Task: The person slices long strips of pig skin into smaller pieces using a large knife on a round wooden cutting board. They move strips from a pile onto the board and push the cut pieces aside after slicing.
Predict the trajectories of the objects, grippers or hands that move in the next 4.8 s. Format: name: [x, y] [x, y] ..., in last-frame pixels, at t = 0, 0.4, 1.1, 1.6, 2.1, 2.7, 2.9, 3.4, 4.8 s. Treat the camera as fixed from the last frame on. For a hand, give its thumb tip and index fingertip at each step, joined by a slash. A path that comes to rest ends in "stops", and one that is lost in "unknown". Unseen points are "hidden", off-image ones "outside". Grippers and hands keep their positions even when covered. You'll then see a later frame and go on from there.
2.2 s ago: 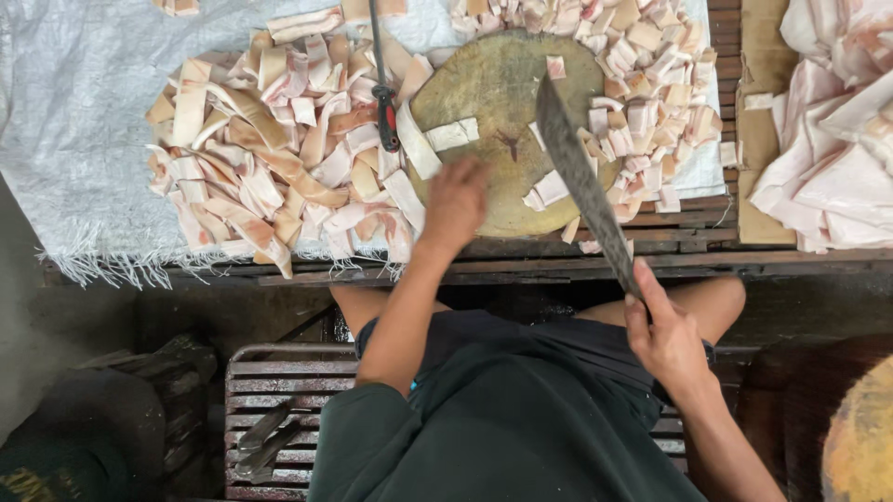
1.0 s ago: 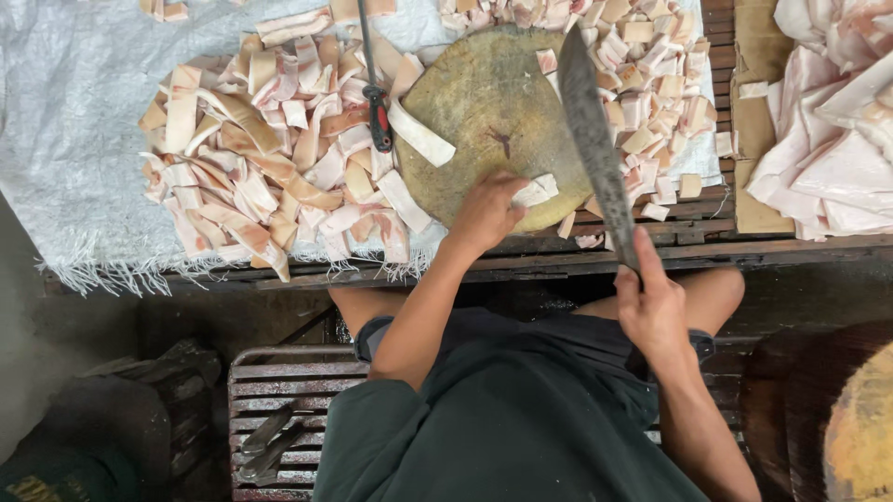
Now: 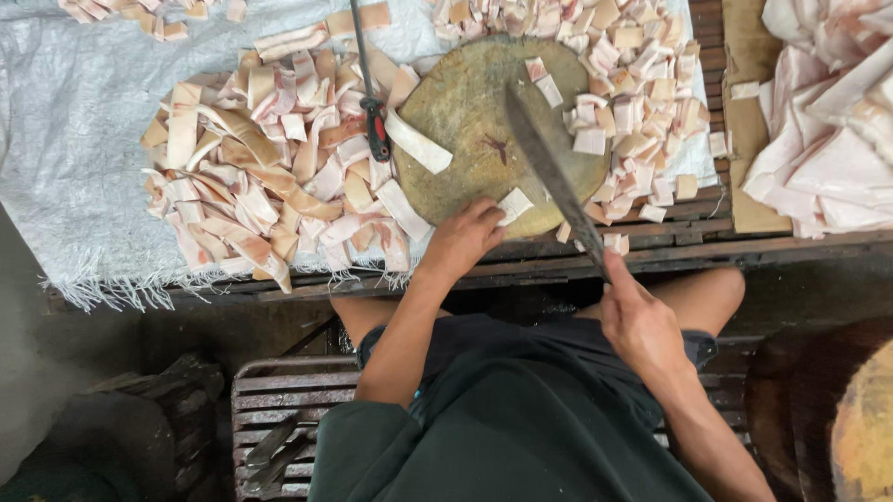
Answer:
large machete-like knife: [557, 181] [533, 203] [546, 197] [588, 177] [591, 160] [602, 150] [534, 198] [529, 198] [512, 205]
long curved white pig skin strip: [417, 144] [417, 144] [417, 144] [441, 160] [536, 205] [514, 213] [511, 213] [504, 210] [492, 209]
left hand: [503, 234]/[502, 219] [507, 231]/[505, 216] [440, 182]/[451, 154] [435, 169]/[433, 159] [526, 200]/[520, 200] [493, 243]/[481, 213] [495, 239]/[483, 209] [500, 231]/[488, 201] [496, 227]/[485, 210]
right hand: [611, 293]/[613, 249] [597, 300]/[594, 258] [601, 309]/[603, 264] [635, 267]/[641, 226] [624, 277]/[639, 234] [634, 293]/[651, 249] [598, 299]/[597, 254] [588, 299]/[583, 255] [577, 307]/[571, 264]

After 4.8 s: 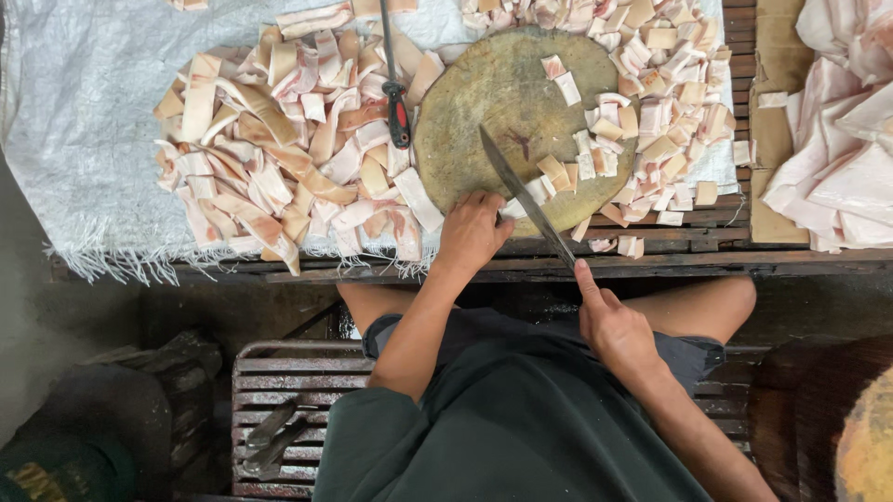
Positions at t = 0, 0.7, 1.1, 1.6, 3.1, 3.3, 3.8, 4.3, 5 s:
large machete-like knife: [529, 201] [581, 173] [588, 159] [654, 133] [663, 138] [650, 142] [559, 207] [545, 196] [553, 190]
flat pale pig skin strip: [417, 199] [408, 194] [491, 201] [542, 200] [541, 191] [536, 198] [528, 214] [525, 206] [514, 215]
bunch of small cut pig skin pieces: [580, 162] [602, 143] [615, 133] [598, 132] stops
left hand: [511, 222]/[501, 204] [421, 210]/[401, 204] [484, 199]/[482, 186] [520, 226]/[518, 200] [514, 214]/[509, 207] [506, 220]/[503, 211] [503, 236]/[508, 221] [502, 228]/[510, 216] [494, 224]/[500, 214]
right hand: [589, 308]/[586, 264] [636, 267]/[636, 227] [636, 252]/[640, 210] [661, 286]/[690, 248] [670, 294]/[706, 263] [666, 293]/[700, 261] [617, 304]/[617, 261] [603, 303]/[602, 261] [609, 304]/[612, 260]

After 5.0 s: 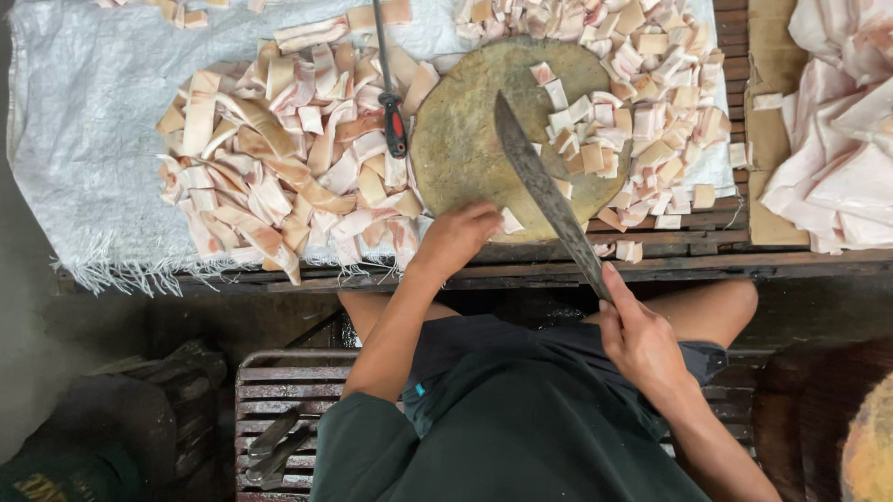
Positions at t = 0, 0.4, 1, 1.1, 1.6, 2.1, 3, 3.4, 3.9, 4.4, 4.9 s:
large machete-like knife: [548, 195] [563, 171] [584, 134] [583, 135] [600, 136] [598, 133] [612, 149] [631, 147] [633, 144] [661, 134] [674, 139]
pinkish-white pig skin strip: hidden hidden hidden hidden [362, 137] [484, 162] [562, 175] [566, 186] [556, 193] stops
long tan pig skin strip: hidden hidden hidden hidden hidden [407, 168] [488, 148] stops
bunch of small cut pig skin pieces: [589, 135] [589, 137] [617, 110] [617, 118] hidden hidden hidden hidden hidden hidden hidden
left hand: [490, 228]/[497, 219] [377, 174]/[363, 143] [413, 184]/[378, 118] [405, 187]/[377, 121] [376, 150]/[360, 125] [490, 173]/[477, 143] [542, 206]/[536, 170] [539, 204]/[537, 170] [539, 196]/[533, 195] stops
right hand: [605, 309]/[608, 265] [625, 265]/[621, 226] [634, 229]/[634, 192] [629, 231]/[631, 193] [625, 239]/[636, 199] [624, 236]/[636, 193] [644, 257]/[660, 214] [659, 281]/[682, 241] [651, 285]/[670, 247] [659, 289]/[685, 251] [667, 296]/[691, 260]

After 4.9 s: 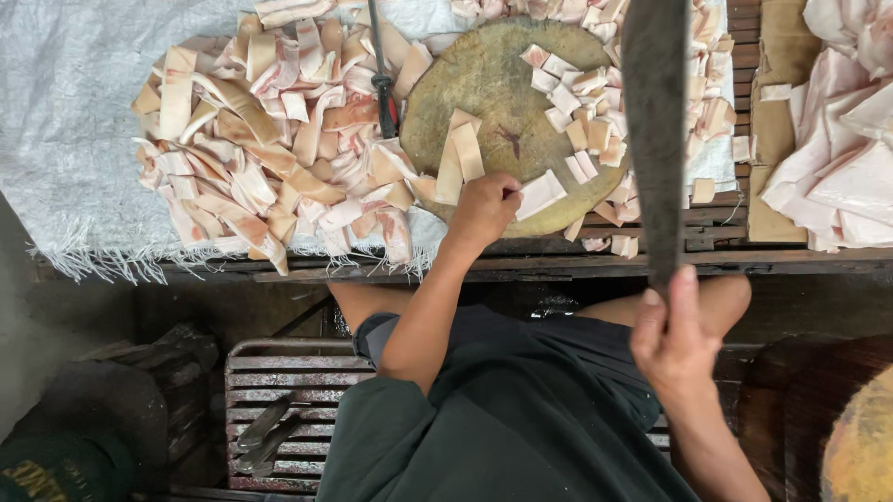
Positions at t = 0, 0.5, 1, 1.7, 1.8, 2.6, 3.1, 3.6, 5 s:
large machete-like knife: [657, 139] [630, 145] [573, 207] [587, 169] [591, 168] [621, 148] [584, 160] [641, 159] [562, 200]
tan and pink pig skin strip: [467, 149] [467, 149] [470, 152] [529, 185] [536, 199] [533, 200] [562, 180] [577, 169] [545, 191]
left hand: [519, 196]/[516, 190] [522, 196]/[515, 195] [501, 189]/[474, 158] [512, 200]/[518, 178] [520, 212]/[527, 192] [527, 219]/[524, 194] [533, 222]/[519, 189] [566, 180]/[564, 155] [521, 198]/[519, 196]
right hand: [648, 300]/[671, 265] [644, 306]/[664, 289] [619, 327]/[628, 280] [624, 272]/[631, 231] [625, 274]/[635, 230] [639, 303]/[665, 265] [630, 306]/[645, 261] [650, 298]/[676, 257] [610, 310]/[616, 268]

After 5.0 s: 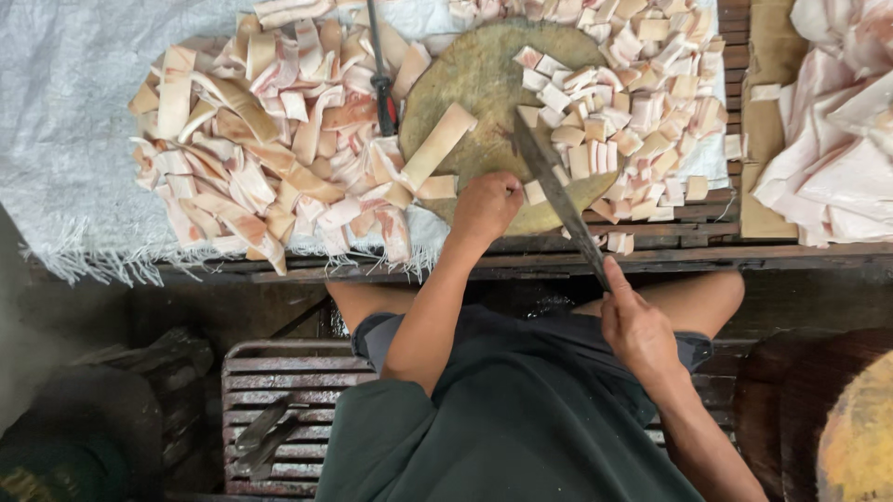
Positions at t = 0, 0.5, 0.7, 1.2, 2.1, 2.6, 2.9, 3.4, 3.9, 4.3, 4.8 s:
large machete-like knife: [558, 195] [603, 161] [540, 210] [585, 150] [616, 138] [628, 139] [569, 191] [565, 174] [549, 171] [525, 188] [529, 220]
tan and pink pig skin strip: [541, 187] [552, 160] [552, 160] hidden hidden hidden hidden hidden hidden hidden hidden
long tan pig skin strip: [437, 146] [437, 146] [442, 133] [538, 169] [532, 181] [531, 181] [517, 189] [520, 188] [516, 184] [511, 196] hidden
left hand: [518, 195]/[516, 193] [471, 153]/[450, 110] [435, 157]/[422, 138] [504, 201]/[526, 180] [498, 212]/[501, 184] [502, 211]/[500, 181] [504, 213]/[501, 180] [507, 214]/[501, 194] [513, 209]/[504, 188] [510, 215]/[499, 191] [443, 196]/[434, 173]
right hand: [608, 303]/[613, 262] [632, 288]/[650, 246] [611, 305]/[610, 262] [623, 253]/[631, 213] [642, 291]/[662, 251] [639, 297]/[664, 260] [619, 300]/[624, 255] [614, 294]/[618, 250] [606, 291]/[610, 245] [582, 297]/[581, 253] [603, 302]/[602, 262]

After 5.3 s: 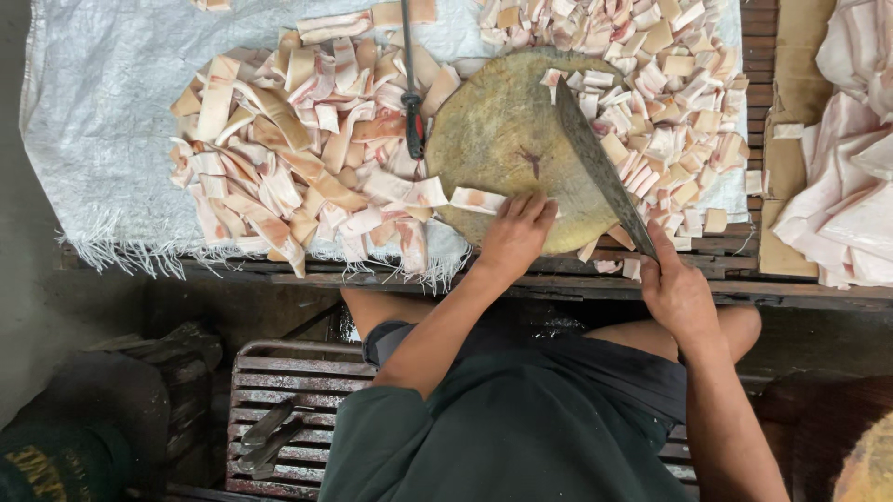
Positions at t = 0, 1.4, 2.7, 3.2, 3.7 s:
large machete-like knife: [603, 170] [434, 219] [577, 189] [734, 188] [622, 183]
pig skin strip with reddish marks: [491, 204] [454, 209] [527, 204] [523, 216] [524, 216]
left hand: [545, 218]/[549, 197] [413, 226]/[401, 204] [492, 237]/[495, 217] [481, 241]/[484, 225] [490, 243]/[494, 219]
right hand: [646, 259]/[654, 219] [502, 305]/[496, 265] [621, 310]/[627, 265] [677, 334]/[727, 312] [644, 328]/[663, 289]

